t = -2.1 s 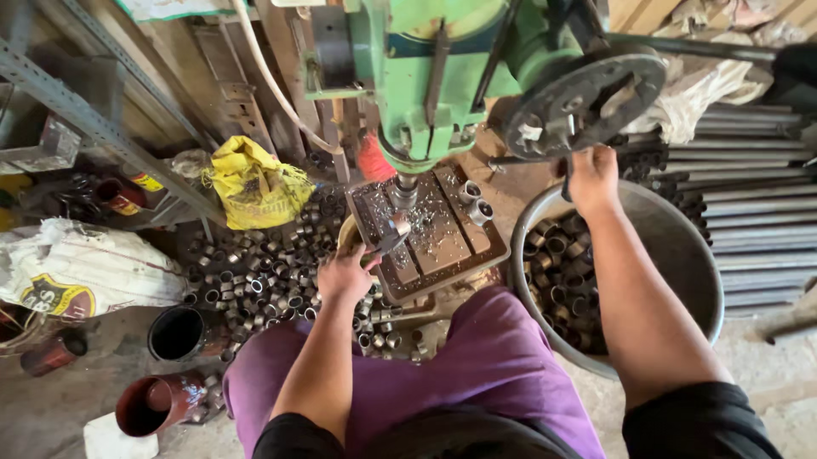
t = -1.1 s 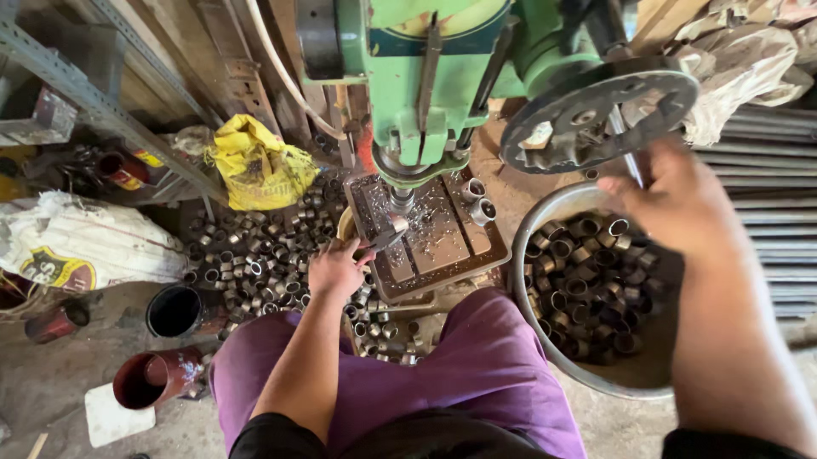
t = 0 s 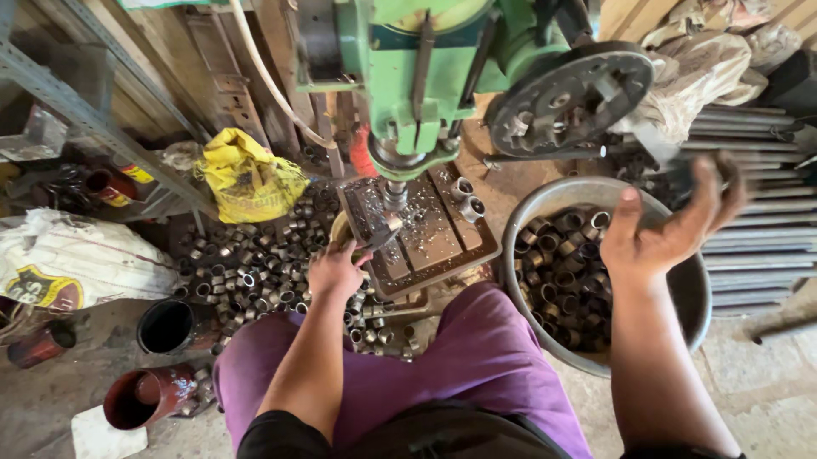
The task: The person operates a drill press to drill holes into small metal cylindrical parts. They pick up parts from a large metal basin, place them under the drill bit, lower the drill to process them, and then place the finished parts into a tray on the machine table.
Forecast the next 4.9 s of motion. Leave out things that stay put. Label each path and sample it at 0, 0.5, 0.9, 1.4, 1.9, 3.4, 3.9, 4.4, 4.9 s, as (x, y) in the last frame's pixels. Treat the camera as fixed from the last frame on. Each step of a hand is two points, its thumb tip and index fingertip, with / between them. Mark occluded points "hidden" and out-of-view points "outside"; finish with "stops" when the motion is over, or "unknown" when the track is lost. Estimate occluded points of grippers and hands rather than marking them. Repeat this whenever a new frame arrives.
red-handled pliers: (374, 241) (368, 243) (317, 263) (341, 277) (422, 304) (375, 244) stops
short metal cylinder: (392, 222) (387, 227) (338, 242) hidden hidden hidden hidden hidden hidden
short metal cylinder: hidden hidden hidden hidden (512, 274) (391, 223) stops
drill press feed lever with black knobs: (654, 143) (636, 162) (621, 117) (621, 117) (621, 117) (592, 159) (585, 154) (576, 156) (577, 156)
left hand: (367, 255)/(353, 247) (350, 269)/(348, 250) (303, 303)/(300, 282) (320, 316)/(330, 304) (403, 312)/(413, 304) (368, 255)/(354, 244) stops
right hand: (629, 187)/(694, 158) (649, 232)/(783, 211) (595, 291)/(594, 283) (578, 284)/(581, 273) (517, 272)/(516, 253) (571, 183)/(575, 165) (572, 172)/(578, 197) (564, 171)/(564, 188) (567, 169)/(563, 184)

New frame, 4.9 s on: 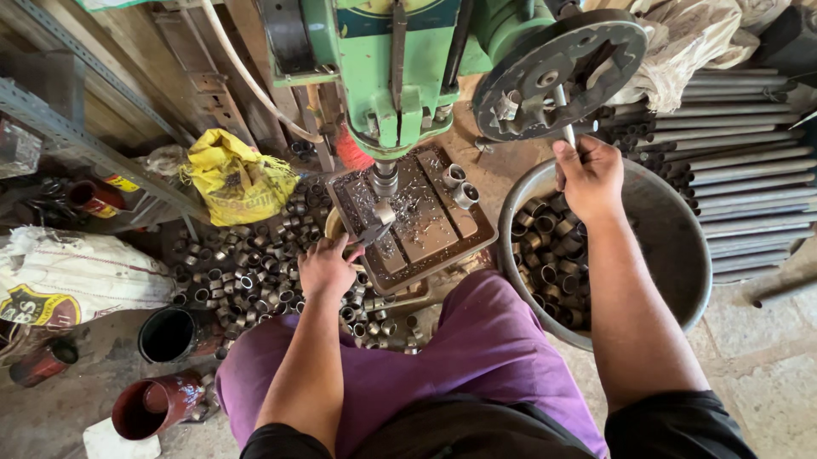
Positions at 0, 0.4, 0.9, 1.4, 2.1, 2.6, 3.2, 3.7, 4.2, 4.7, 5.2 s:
red-handled pliers: (366, 236) (367, 237) (369, 235) (368, 235) (373, 236) (370, 235) (366, 233) (371, 238) (369, 239) (344, 238) (277, 287)
short metal cylinder: (384, 213) (385, 213) (385, 213) (384, 213) (388, 213) (387, 215) (384, 212) (388, 217) (387, 218) (362, 215) hidden
drill press feed lever with black knobs: (567, 128) (569, 128) (566, 127) (566, 127) (687, 18) (689, 108) (591, 124) (570, 127) (559, 146) (634, 104) (634, 104)
left hand: (359, 250)/(345, 234) (361, 249)/(345, 235) (362, 249)/(344, 235) (360, 246)/(344, 233) (365, 248)/(352, 237) (364, 247)/(348, 239) (361, 249)/(345, 239) (363, 253)/(348, 238) (359, 252)/(346, 243) (325, 270)/(323, 250) (298, 310)/(287, 292)
right hand: (558, 142)/(555, 158) (558, 142)/(559, 161) (556, 140)/(554, 157) (556, 138)/(553, 158) (567, 29)/(560, 44) (587, 100)/(589, 75) (585, 156)/(577, 128) (560, 142)/(564, 129) (670, 149)/(795, 96) (663, 225)/(730, 194) (607, 292)/(617, 285)

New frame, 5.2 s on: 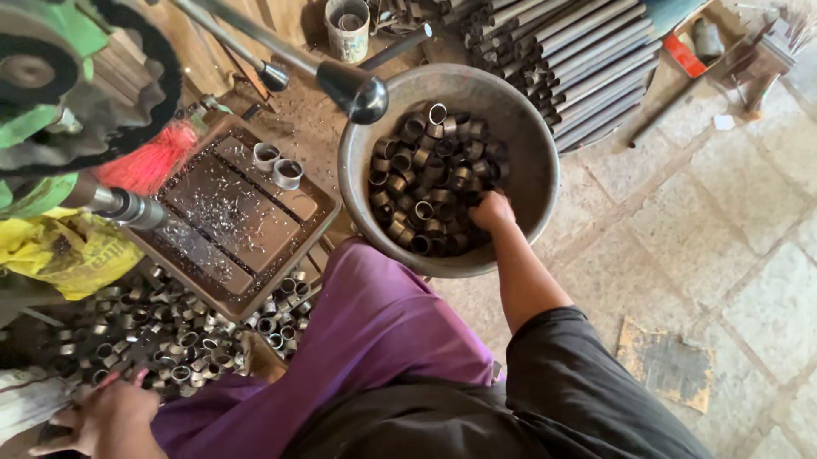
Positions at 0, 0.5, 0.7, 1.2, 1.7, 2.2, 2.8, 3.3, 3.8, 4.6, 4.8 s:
red-handled pliers: (115, 379) (196, 319) (199, 317) (232, 309) (223, 304) (182, 289) (188, 280) stops
short metal cylinder: hidden (463, 165) (441, 158) (282, 259) (253, 268) (185, 259) (189, 250) stops
drill press feed lever with black knobs: (281, 47) (281, 47) (281, 47) (281, 47) (281, 47) (281, 47) (255, 75) (274, 83) (266, 84) (269, 89) (275, 88)
left hand: (154, 388)/(134, 376) (190, 372)/(186, 354) (197, 358)/(190, 348) (211, 338)/(222, 327) (207, 332)/(214, 319) (173, 305)/(156, 304) (183, 299)/(166, 291) stops
right hand: (468, 208)/(477, 196) (447, 179)/(466, 162) (449, 156)/(438, 159) (279, 245)/(283, 252) (251, 251)/(270, 254) (239, 232)/(235, 219) (266, 99)/(256, 86) (270, 113)/(275, 112) (261, 108)/(270, 106) (263, 111)/(269, 101) (265, 108)/(272, 99)

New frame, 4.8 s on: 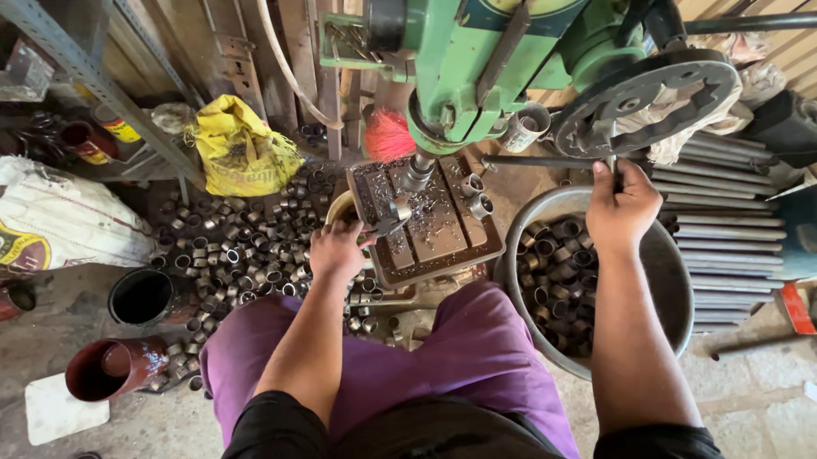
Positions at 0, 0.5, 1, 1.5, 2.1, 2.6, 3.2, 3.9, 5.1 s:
red-handled pliers: (382, 227) (381, 228) (379, 227) (383, 229) (378, 229) (377, 227) (380, 226) (358, 231) (389, 275)
short metal cylinder: (401, 208) (400, 208) (399, 208) (401, 212) (398, 212) (397, 209) (398, 210) (377, 211) hidden
drill press feed lever with black knobs: (610, 156) (607, 156) (608, 154) (707, 40) (636, 155) (631, 158) (613, 147) (668, 161) (695, 129)
left hand: (374, 239)/(360, 227) (374, 237)/(359, 228) (369, 238)/(357, 217) (374, 240)/(358, 228) (370, 239)/(353, 228) (369, 238)/(352, 224) (369, 238)/(354, 226) (333, 256)/(337, 234) (366, 294)/(380, 288)
right hand: (600, 164)/(606, 161) (596, 162)/(600, 161) (601, 159)/(589, 171) (674, 24)/(651, 34) (618, 181)/(608, 170) (623, 186)/(614, 172) (623, 181)/(629, 170) (675, 247)/(780, 233) (554, 270)/(549, 255)

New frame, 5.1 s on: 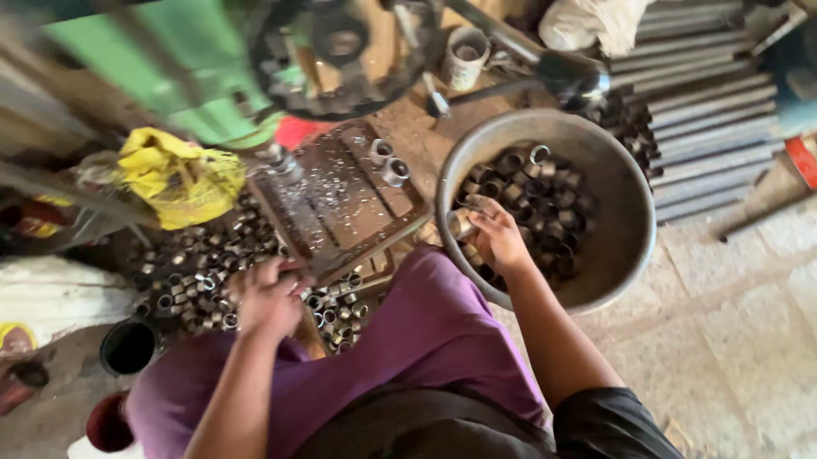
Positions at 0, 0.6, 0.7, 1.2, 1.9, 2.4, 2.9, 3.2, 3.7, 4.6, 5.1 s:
red-handled pliers: (317, 268) (340, 255) (337, 254) (315, 241) (296, 225) stops
short metal cylinder: (461, 223) (378, 223) (373, 224) (331, 215) (309, 200) stops
drill press feed lever with black knobs: (504, 34) (504, 34) (504, 34) (504, 34) (498, 76) (471, 87) (463, 83) (468, 90) (472, 87) (478, 84) (487, 82)
left hand: (298, 294)/(310, 283) (316, 275)/(321, 267) (315, 274)/(321, 264) (289, 260)/(283, 249) (288, 238)/(273, 232) (288, 238)/(274, 232) (291, 239)/(274, 233) (294, 240)/(275, 229) (290, 241)/(279, 233) (293, 244)/(281, 237) (298, 254)/(280, 232)
right hand: (473, 215)/(467, 201) (379, 212)/(383, 212) (375, 213)/(381, 212) (379, 209)/(382, 193) (501, 107)/(523, 99) (465, 118)/(458, 118) (452, 106)/(460, 119) (453, 107)/(459, 118) (457, 107)/(461, 115) (457, 102)/(460, 103) (462, 98)/(466, 103)

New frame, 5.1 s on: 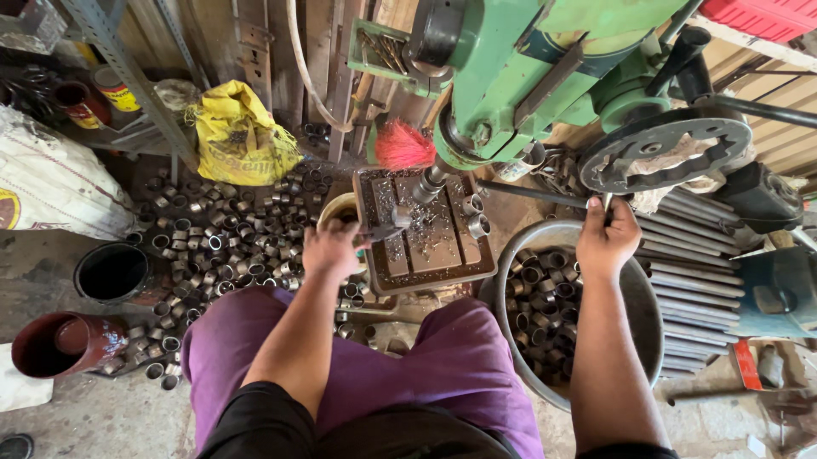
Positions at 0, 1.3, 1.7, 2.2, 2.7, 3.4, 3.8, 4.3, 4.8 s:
red-handled pliers: (379, 232) (374, 235) (375, 235) (378, 233) (370, 229) (291, 255) (331, 255) (375, 284) (425, 302)
short metal cylinder: hidden hidden hidden hidden hidden hidden (543, 297) (540, 300) (461, 300)
drill press feed lever with black knobs: (608, 195) (637, 209) (629, 203) (620, 193) (677, 216) (656, 179) stops
left hand: (366, 257)/(358, 230) (365, 244)/(350, 229) (366, 244)/(351, 229) (368, 242)/(352, 230) (345, 249)/(346, 228) (287, 280)/(274, 258) (310, 286)/(318, 265) (348, 300)/(352, 294) (401, 309)/(411, 294)
right hand: (595, 199)/(594, 204) (622, 228)/(618, 216) (620, 227)/(619, 204) (632, 211)/(644, 203) (691, 252)/(816, 251) (547, 305)/(549, 299) (535, 295)/(541, 293) (561, 290)/(543, 280) (467, 263)/(452, 262)

